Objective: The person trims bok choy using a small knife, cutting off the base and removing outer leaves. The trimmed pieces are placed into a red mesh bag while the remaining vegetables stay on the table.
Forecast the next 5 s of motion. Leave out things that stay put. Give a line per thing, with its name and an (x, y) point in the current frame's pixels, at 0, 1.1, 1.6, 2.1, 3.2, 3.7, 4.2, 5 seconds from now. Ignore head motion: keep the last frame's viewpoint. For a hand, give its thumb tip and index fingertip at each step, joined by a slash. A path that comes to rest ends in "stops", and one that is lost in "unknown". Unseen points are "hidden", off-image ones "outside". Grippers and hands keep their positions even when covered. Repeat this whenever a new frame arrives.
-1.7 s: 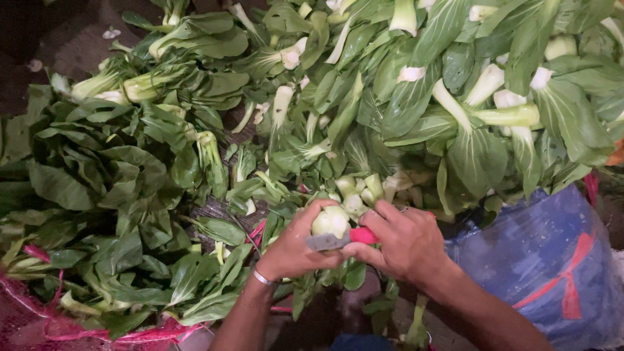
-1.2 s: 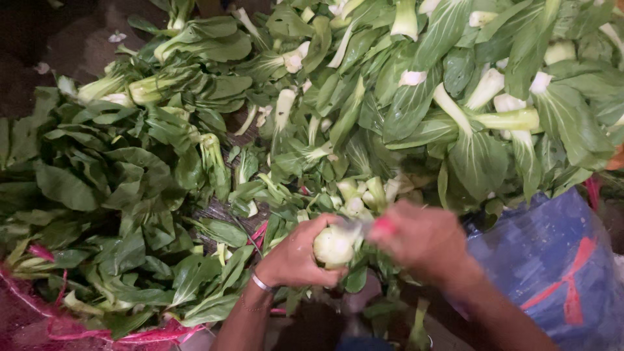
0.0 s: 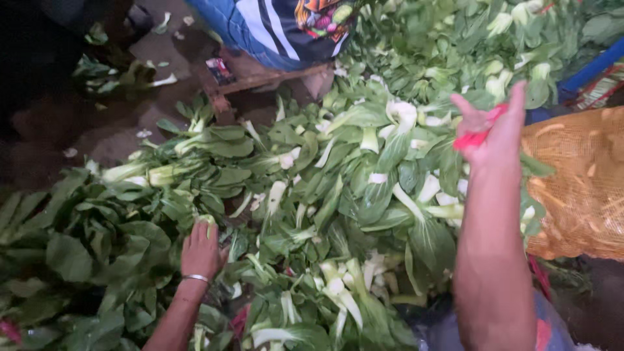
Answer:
red-handled knife: (478, 135) (402, 255) (401, 269) (371, 285) (364, 289) (370, 292) (348, 300) (346, 309)
large bok choy head: hidden (173, 202) (168, 213) (306, 255) (338, 288) (342, 302) (327, 276) (324, 291)
small bok choy head: (206, 224) (206, 224) (215, 230) (320, 280) (242, 325) (304, 325) stops
left hand: (224, 251)/(212, 225) (197, 220)/(194, 214) (197, 218)/(188, 208) (301, 287)/(294, 236) (222, 318)/(234, 335) (294, 341)/(303, 262) (340, 296)/(325, 263) (335, 302)/(316, 270)
right hand: (513, 83)/(479, 93) (393, 260)/(384, 251) (388, 279)/(382, 267) (357, 294)/(361, 269) (333, 313)/(347, 270) (350, 335)/(344, 278) (350, 315)/(366, 301) (345, 322)/(365, 308)

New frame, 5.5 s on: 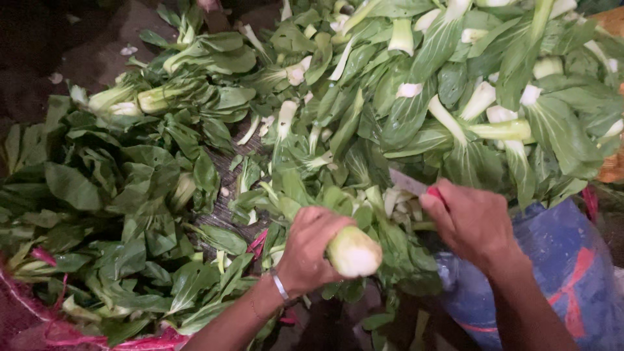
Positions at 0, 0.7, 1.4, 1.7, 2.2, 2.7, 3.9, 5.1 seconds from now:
red-handled knife: (426, 191) (404, 200) (400, 207) (388, 217) (426, 211) (365, 242) (413, 189) (512, 99)
large bok choy head: (351, 250) (356, 245) (345, 223) (354, 228) (325, 221) (341, 222) (354, 252) hidden
left hand: (363, 268)/(350, 220) (359, 280)/(352, 223) (351, 251)/(344, 198) (360, 254)/(351, 209) (334, 250)/(335, 200) (346, 252)/(342, 203) (351, 283)/(356, 232) (275, 274)/(269, 252)
right hand: (418, 196)/(436, 199) (381, 208)/(374, 206) (369, 241)/(379, 196) (349, 252)/(379, 187) (394, 232)/(407, 178) (359, 256)/(380, 240) (408, 191)/(421, 204) outside/(572, 15)

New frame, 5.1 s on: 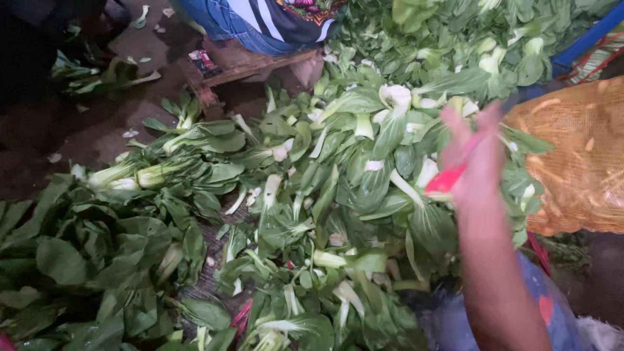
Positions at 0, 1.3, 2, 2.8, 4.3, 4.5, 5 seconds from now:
red-handled knife: (450, 175) (360, 306) (352, 318) (378, 289) (397, 303) (374, 328) (425, 309)
small bok choy head: (268, 338) (287, 301) (345, 252) (359, 292) (372, 289) (373, 288) (363, 294)
left hand: outside/(251, 330) (295, 342)/(290, 319) (330, 321)/(329, 296) outside/(352, 347) outside/(351, 337) outside/(347, 325) (267, 310)/(266, 301)
right hand: (490, 109)/(477, 120) (355, 315)/(352, 296) (343, 327)/(361, 318) (373, 295)/(378, 296) (387, 307)/(396, 312) outside/(363, 313) (403, 332)/(397, 297)

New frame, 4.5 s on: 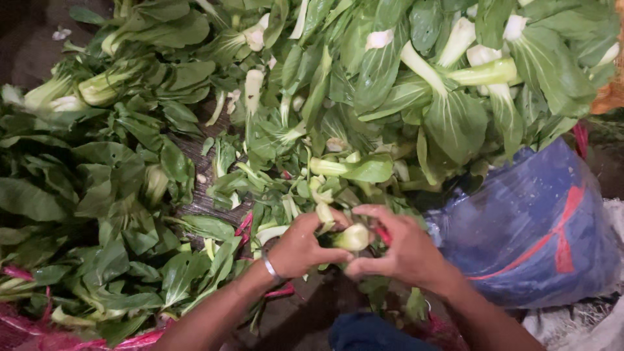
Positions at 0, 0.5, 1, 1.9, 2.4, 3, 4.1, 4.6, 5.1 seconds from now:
red-handled knife: (377, 229) (435, 207) (432, 197) (425, 182) (413, 184) (411, 179) (405, 185) (348, 212) (344, 218)
small bok choy head: (351, 238) (384, 210) hidden hidden hidden hidden hidden hidden hidden
bok choy head: (154, 183) (154, 183) (154, 183) (154, 183) (154, 183) (154, 183) (178, 117) (318, 186) (324, 200)
bok choy head: (65, 104) (65, 104) (65, 104) (65, 104) (65, 104) (71, 108) (77, 115) stops
loose bok choy leaf: hidden hidden (214, 299) (207, 281) (203, 292) stops
left hand: (350, 261)/(347, 229) (271, 213)/(269, 205) (204, 275)/(199, 250) (222, 261)/(216, 222) (149, 151)/(138, 105) (94, 118)/(91, 111) (195, 141)/(165, 107) (331, 218)/(309, 172) (333, 228)/(315, 186)
right hand: (360, 271)/(366, 215) (409, 230)/(404, 195) (409, 182)/(416, 146) (400, 187)/(407, 155) (386, 191)/(388, 157) (386, 189)/(388, 161) (390, 191)/(383, 181) (351, 227)/(359, 207) (348, 230)/(357, 211)

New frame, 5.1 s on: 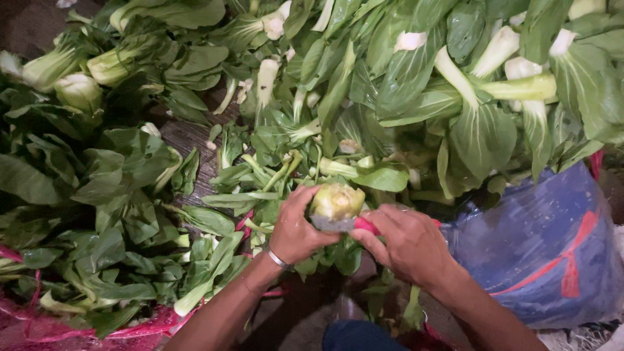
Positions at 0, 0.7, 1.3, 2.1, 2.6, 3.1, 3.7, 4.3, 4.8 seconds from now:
red-handled knife: (354, 224) (403, 191) (401, 212) (404, 229) (375, 242) (399, 215) (366, 239) (366, 244) (408, 197)
bok choy head: (336, 205) (332, 250) (374, 225) (357, 231) (338, 237) (344, 213) (341, 220) (339, 229) (343, 245)
left hand: (339, 233)/(325, 188) (340, 271)/(336, 226) (341, 218)/(325, 188) (337, 221)/(352, 203) (342, 235)/(343, 207) (337, 232)/(338, 201) (349, 257)/(354, 215) (340, 259)/(344, 225) (345, 268)/(351, 237)
right hand: (357, 238)/(368, 219) (401, 200)/(402, 196) (382, 241)/(374, 206) (369, 258)/(378, 218) (349, 267)/(354, 226) (370, 238)/(377, 225) (358, 252)/(379, 237) (355, 260)/(385, 244) (397, 206)/(407, 207)

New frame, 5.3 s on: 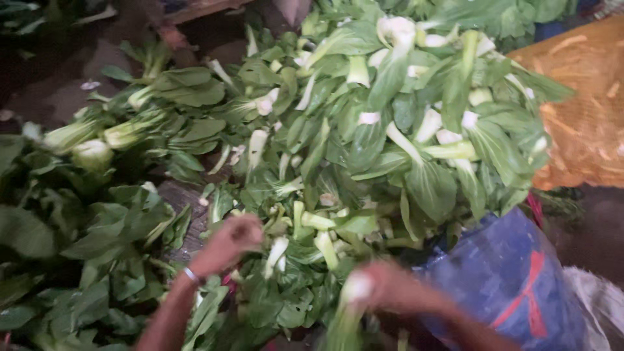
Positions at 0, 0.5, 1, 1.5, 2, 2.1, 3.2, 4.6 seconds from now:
red-handled knife: (398, 215) (414, 187) (407, 224) (402, 224) (376, 244) (371, 246) (345, 252) (384, 236)
bok choy head: (127, 134) (127, 134) (130, 127) (174, 145) (328, 242) (336, 239) (321, 237) (342, 269)
left hand: (262, 246)/(260, 223) (181, 210)/(180, 187) (124, 129)/(114, 115) (187, 174)/(156, 128) (334, 271)/(313, 203) (341, 256)/(327, 214) (329, 268)/(321, 224) (348, 299)/(349, 258)
right hand: (350, 295)/(349, 280) (393, 195)/(395, 173) (390, 232)/(387, 212) (384, 232)/(382, 213) (354, 268)/(350, 235) (346, 264)/(346, 237) (349, 260)/(357, 244) (377, 243)/(373, 236)

